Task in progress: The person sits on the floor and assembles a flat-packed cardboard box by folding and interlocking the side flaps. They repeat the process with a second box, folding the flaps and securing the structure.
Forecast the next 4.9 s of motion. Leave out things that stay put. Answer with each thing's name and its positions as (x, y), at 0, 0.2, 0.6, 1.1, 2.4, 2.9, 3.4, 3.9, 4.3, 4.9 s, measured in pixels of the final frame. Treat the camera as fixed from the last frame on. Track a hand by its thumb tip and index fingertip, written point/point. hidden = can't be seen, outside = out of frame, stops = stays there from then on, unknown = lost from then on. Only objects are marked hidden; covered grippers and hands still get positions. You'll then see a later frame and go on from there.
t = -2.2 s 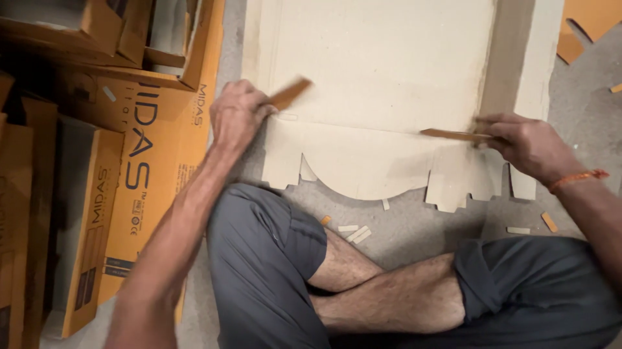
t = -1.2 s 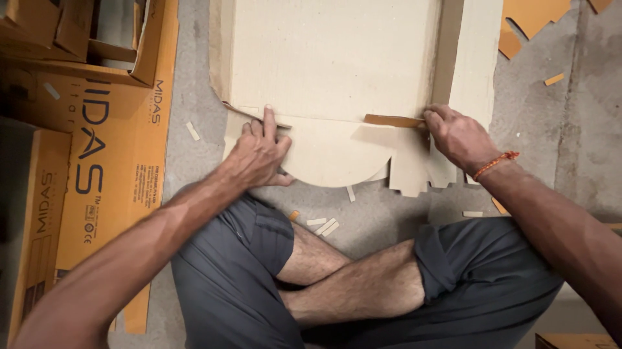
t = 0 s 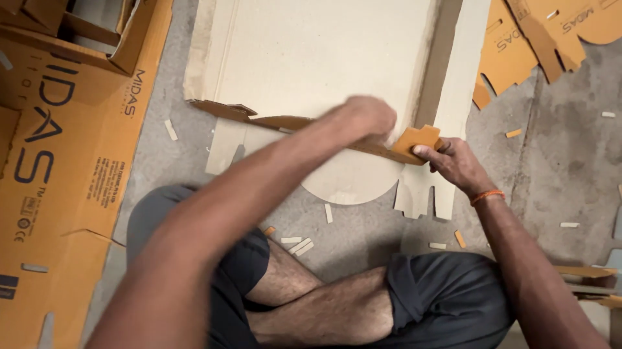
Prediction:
orange and cream cardboard box: (326, 53) (327, 57) (318, 56) (325, 58) outside outside (362, 3) (352, 27) (353, 28) (359, 41)
left hand: (388, 137)/(374, 133) (397, 165)/(371, 155) (378, 166)/(380, 150) (408, 156)/(407, 151) (411, 153)/(412, 152) (304, 134)/(310, 130) (305, 121)/(308, 124) (302, 120)/(304, 122) stops
right hand: (417, 149)/(418, 156) (411, 145)/(417, 147) (403, 136)/(419, 142) (421, 130)/(431, 130) (414, 149)/(411, 145) (416, 148)/(415, 147) (410, 149)/(417, 148) (407, 151)/(421, 153) (406, 147)/(412, 151) (401, 153)/(417, 155)

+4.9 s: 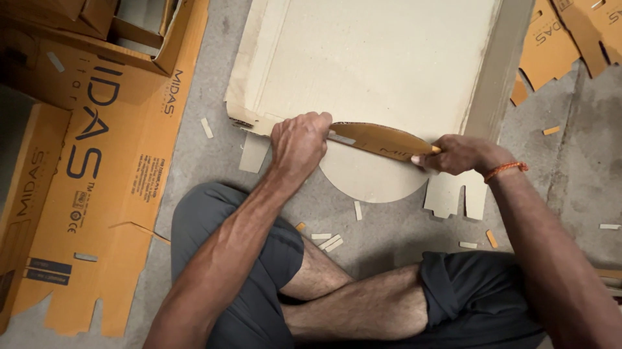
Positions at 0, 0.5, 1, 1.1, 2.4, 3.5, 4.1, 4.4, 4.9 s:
orange and cream cardboard box: (377, 53) (373, 55) (394, 32) (391, 33) (394, 48) (385, 46) (391, 48) (392, 50) (386, 68)
left hand: (317, 129)/(320, 132) (324, 124)/(328, 132) (220, 111)/(235, 102) (228, 114)/(239, 108) (273, 97)/(274, 97) (276, 96)/(279, 94) (274, 90)/(278, 86) (296, 115)/(298, 118) (299, 121)/(298, 122)
right hand: (416, 164)/(432, 166) (436, 161)/(433, 157) (452, 148)/(449, 146) (451, 147)/(451, 145) (435, 163)/(443, 150) (314, 122)/(318, 124) (306, 123)/(311, 120) (319, 126)/(321, 117) (440, 178)/(443, 158)

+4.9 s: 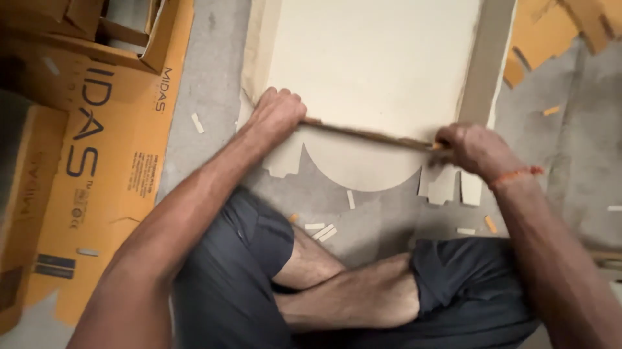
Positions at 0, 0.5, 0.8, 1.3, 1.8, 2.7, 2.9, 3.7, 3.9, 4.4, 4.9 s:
orange and cream cardboard box: (374, 56) (378, 60) (377, 59) (385, 59) (382, 60) (380, 60) (376, 58) (362, 65) (358, 62) (351, 57) (368, 15)
left hand: (294, 115)/(294, 116) (301, 134)/(299, 120) (306, 135)/(296, 119) (313, 130)/(300, 116) (314, 130)/(295, 119) (310, 141)/(294, 134) (304, 138)/(291, 131) (258, 121)/(260, 121) (259, 121)/(260, 123) (264, 123)/(267, 124) (267, 125)/(274, 125)
right hand: (438, 163)/(439, 143) (446, 149)/(442, 144) (441, 148)/(440, 145) (453, 147)/(446, 142) (450, 144)/(452, 142) (462, 145)/(456, 143) (455, 145)/(451, 145) (450, 153)/(445, 149) (448, 153)/(444, 148) (422, 157)/(414, 140) (418, 151)/(424, 144)

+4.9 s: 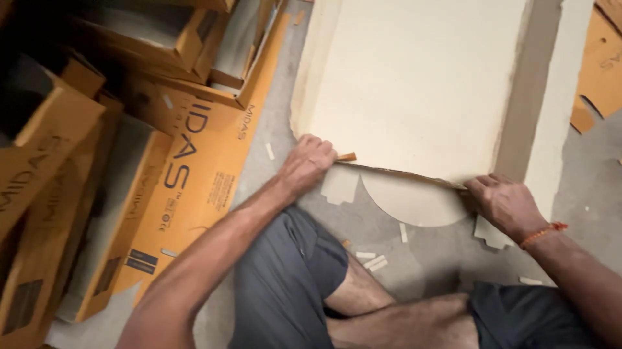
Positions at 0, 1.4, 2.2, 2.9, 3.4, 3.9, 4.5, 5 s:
orange and cream cardboard box: (420, 73) (423, 85) (413, 87) (417, 70) (535, 93) (509, 116) (520, 110) (451, 93)
left hand: (323, 159)/(329, 159) (313, 171)/(320, 167) (317, 166)/(320, 166) (304, 86)/(287, 83) (476, 196)/(476, 194) (400, 96)/(403, 88) (407, 24)/(410, 27) (330, 105)/(326, 105)
right hand: (465, 194)/(471, 188) (472, 210)/(464, 200) (479, 210)/(473, 205) (514, 165)/(537, 165) unknown

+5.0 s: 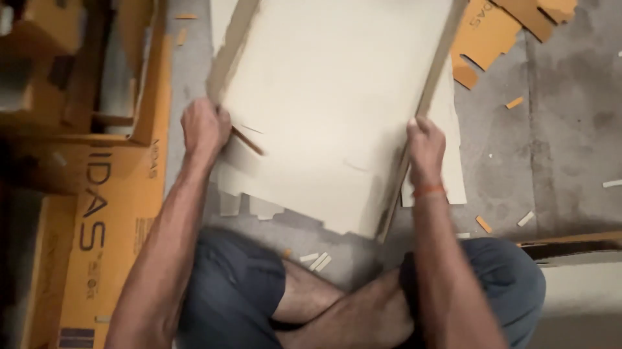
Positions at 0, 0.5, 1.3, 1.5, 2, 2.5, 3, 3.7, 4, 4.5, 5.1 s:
orange and cream cardboard box: (335, 73) (312, 97) (317, 102) (319, 108) (318, 113) (318, 107) (314, 106) (313, 93) (308, 99) (328, 89) (326, 103)
left hand: (222, 112)/(219, 112) (200, 158)/(207, 152) (216, 153)/(221, 150) (223, 159)/(229, 154) (267, 219)/(240, 178) (253, 223)/(239, 183) (258, 192)/(241, 173) (364, 131)/(358, 127) (385, 148)/(388, 148) (409, 103)/(379, 133) (334, 126)/(328, 121)
right hand: (410, 123)/(413, 119) (437, 193)/(408, 165) (438, 177)/(424, 149) (419, 169)/(423, 161) (412, 155)/(420, 150) (417, 156)/(426, 157) (400, 217)/(412, 158) (406, 181)/(410, 163) (402, 180)/(406, 164) (414, 144)/(434, 150) (431, 206)/(425, 169)

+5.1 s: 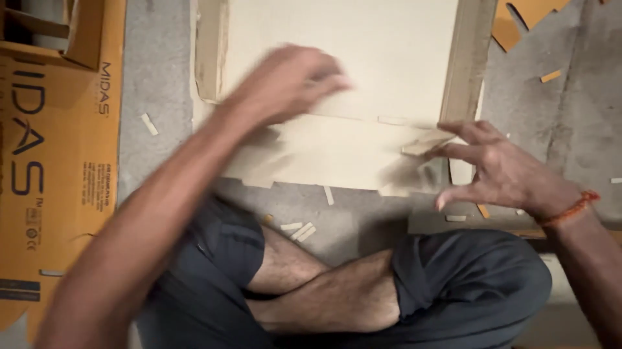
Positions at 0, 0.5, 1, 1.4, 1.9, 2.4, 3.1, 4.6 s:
orange and cream cardboard box: (338, 58) (327, 69) (321, 67) (330, 56) (342, 48) (346, 4) (347, 4) (338, 25)
left hand: (346, 89)/(337, 82) (218, 142)/(217, 134) (249, 199)/(259, 143) (259, 98)/(239, 100) (282, 56)/(255, 16) (324, 89)/(307, 45) (295, 141)/(300, 145) (333, 93)/(327, 47)
right hand: (438, 193)/(438, 152) (427, 177)/(431, 159) (403, 221)/(408, 149) (424, 136)/(435, 134) (411, 84)/(454, 48) (352, 128)/(360, 82) (382, 172)/(381, 163) (342, 131)/(368, 79)

